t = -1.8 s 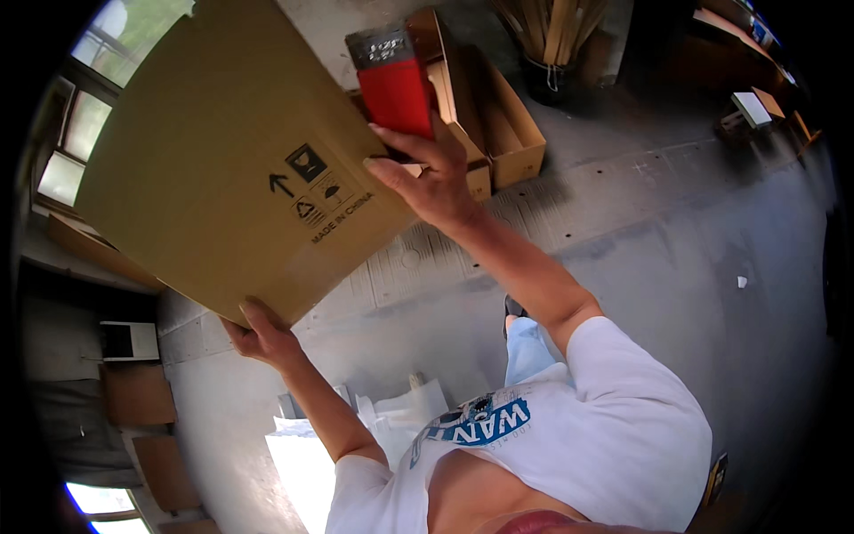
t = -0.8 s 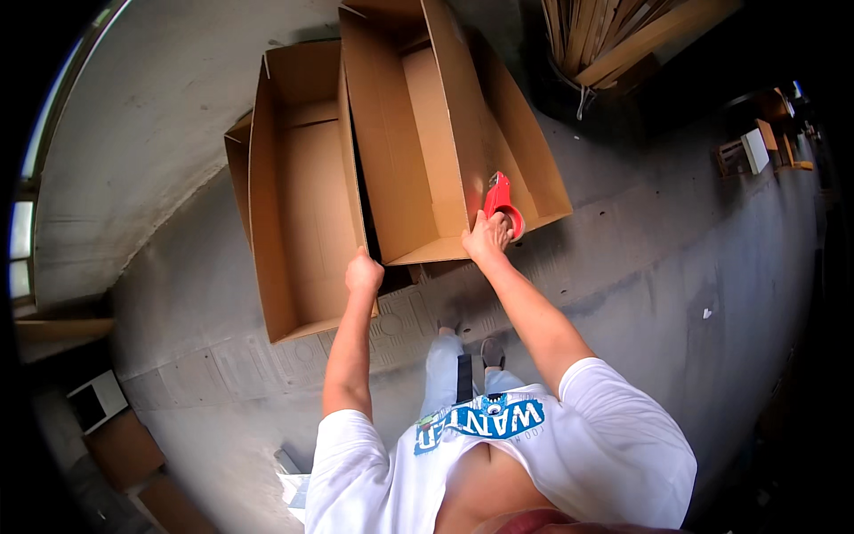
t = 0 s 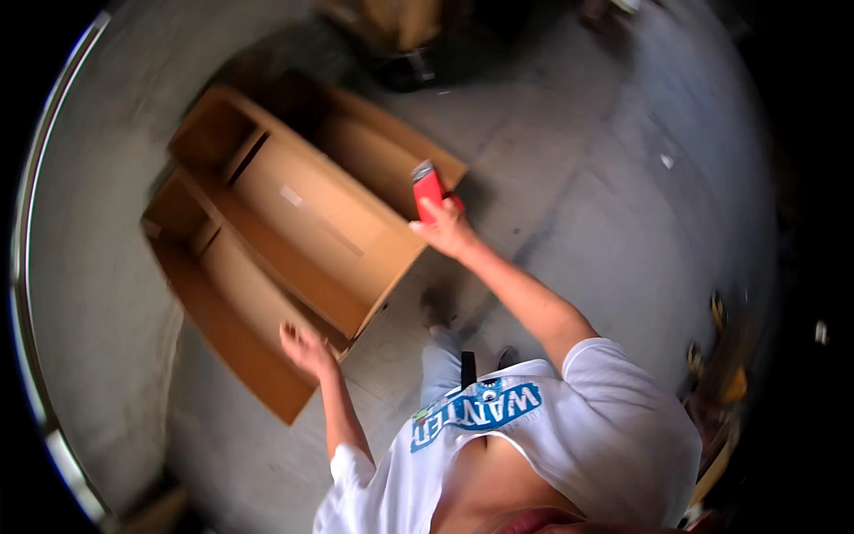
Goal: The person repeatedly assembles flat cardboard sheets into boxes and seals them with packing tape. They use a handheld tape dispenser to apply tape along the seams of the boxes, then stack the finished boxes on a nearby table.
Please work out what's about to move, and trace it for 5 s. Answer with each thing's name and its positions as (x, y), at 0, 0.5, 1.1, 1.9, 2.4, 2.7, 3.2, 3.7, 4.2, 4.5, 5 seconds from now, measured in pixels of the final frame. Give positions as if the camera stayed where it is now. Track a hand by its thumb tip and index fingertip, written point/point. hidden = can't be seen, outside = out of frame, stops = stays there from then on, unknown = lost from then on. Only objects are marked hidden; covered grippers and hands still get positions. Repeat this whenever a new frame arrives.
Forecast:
red tape dispenser: (430, 192) (631, 405) (636, 488) outside outside outside outside (744, 445) (693, 404) (677, 409) (670, 410)
long open cardboard box: (233, 296) hidden hidden hidden hidden hidden hidden hidden (329, 408) stops
long open cardboard box: (296, 207) hidden hidden hidden hidden hidden hidden hidden (341, 293) stops
foldable cardboard carton with white labels: hidden (656, 517) (656, 517) (656, 517) (654, 520) (667, 521) (687, 481) (731, 427) (689, 404) (646, 392) (645, 388)
left hand: (306, 334)/(287, 328) (546, 365)/(542, 363) (632, 392)/(629, 388) (673, 429)/(672, 425) (673, 493)/(677, 487) (690, 487)/(687, 482) (710, 443)/(705, 442) (696, 406)/(691, 405) (689, 415)/(683, 413) (645, 399)/(640, 394) (661, 386)/(654, 381)
right hand: (415, 230)/(417, 205) (620, 416)/(621, 409) (637, 487)/(637, 485) outside outside outside outside (724, 463)/(724, 461) (681, 424)/(682, 418) (667, 427)/(668, 418) (668, 421)/(666, 419)

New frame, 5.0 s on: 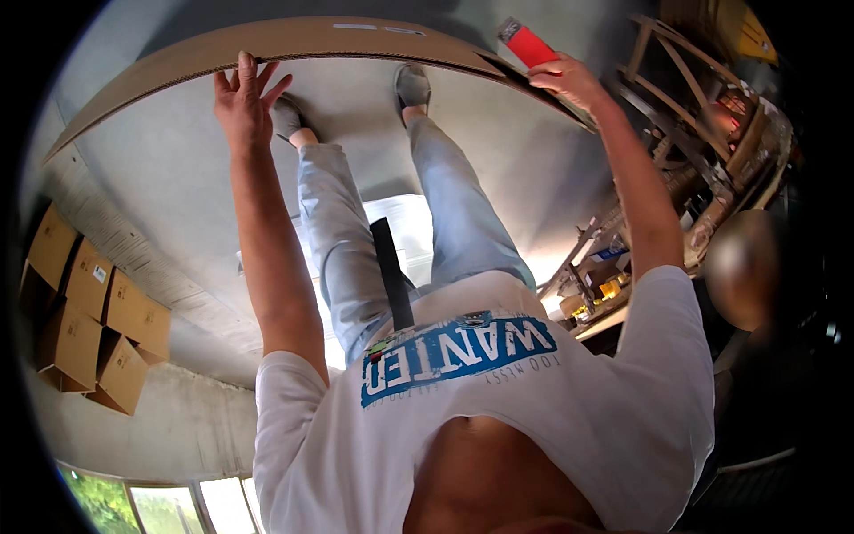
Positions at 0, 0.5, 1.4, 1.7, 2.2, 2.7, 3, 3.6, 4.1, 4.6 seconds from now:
red tape dispenser: (528, 47) (559, 8) hidden hidden hidden outside outside outside (597, 74) outside
foldable cardboard carton with white labels: (334, 40) (291, 31) (374, 48) (354, 37) (365, 88) (349, 71) (367, 78) (388, 70) (401, 47) (376, 39)
left hand: (249, 54)/(245, 52) (215, 68)/(216, 69) (157, 208)/(151, 205) (189, 114)/(141, 103) (452, 138)/(475, 109) (154, 201)/(146, 213) (227, 115)/(180, 133) (240, 37)/outside (322, 52)/(294, 17) (344, 58)/(308, 21)
right hand: (532, 82)/(532, 76) (544, 27)/(559, 29) outside outside outside outside outside outside (560, 80)/(570, 61) (508, 7)/outside

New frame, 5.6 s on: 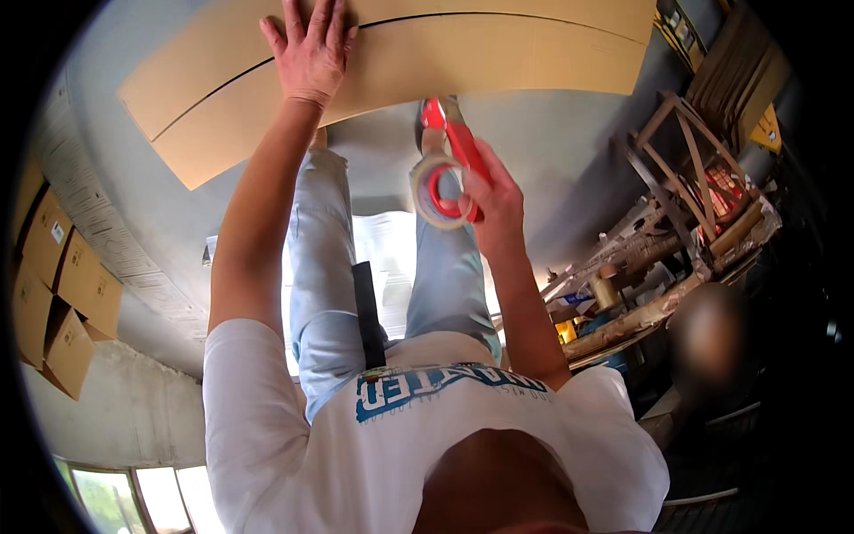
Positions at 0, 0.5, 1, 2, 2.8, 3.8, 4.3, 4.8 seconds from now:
red tape dispenser: (448, 163) (431, 86) (411, 80) (390, 158) outside (417, 113) (414, 110) (394, 128)
foldable cardboard carton with white labels: (394, 47) (369, 62) (363, 70) (375, 89) (409, 22) (406, 30) (406, 31) (366, 28)
left hand: (348, 26)/outside (369, 57)/(363, 26) (370, 46)/(360, 38) (357, 44)/(352, 40) (370, 36)/(353, 4) outside outside (302, 98)/(353, 105)
right hand: (467, 172)/(470, 142) (480, 91)/(445, 85) (459, 80)/(419, 77) (441, 162)/(405, 157) (413, 2)/outside (406, 125)/(425, 103) (399, 119)/(410, 108) (440, 156)/(389, 107)

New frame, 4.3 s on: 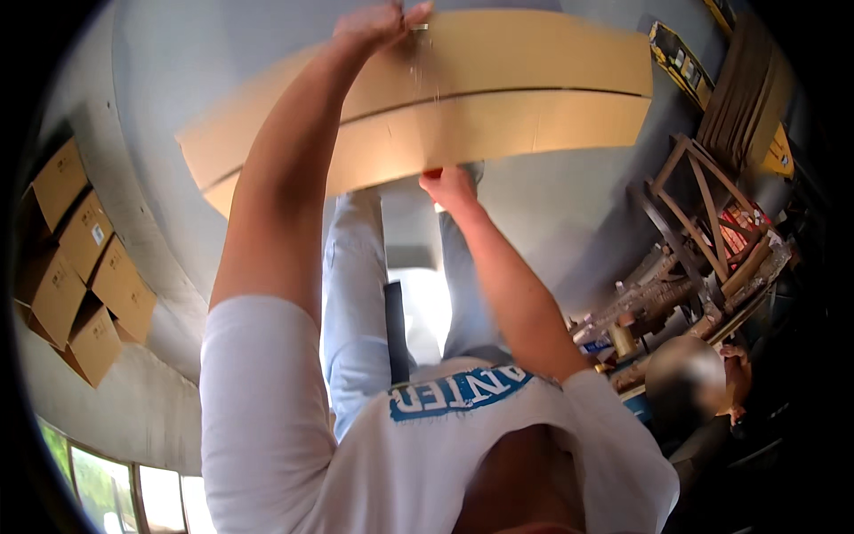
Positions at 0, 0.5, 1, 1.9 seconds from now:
red tape dispenser: (435, 174) (411, 201) (286, 169) (425, 137)
foldable cardboard carton with white labels: (427, 100) (392, 98) (392, 98) (405, 121)
left hand: (431, 9)/(395, 22) (339, 172)/(380, 178) (193, 204)/(203, 200) (227, 140)/(195, 166)
right hand: (423, 182)/(432, 171) (448, 223)/(405, 187) (320, 175)/(271, 161) (462, 153)/(408, 127)

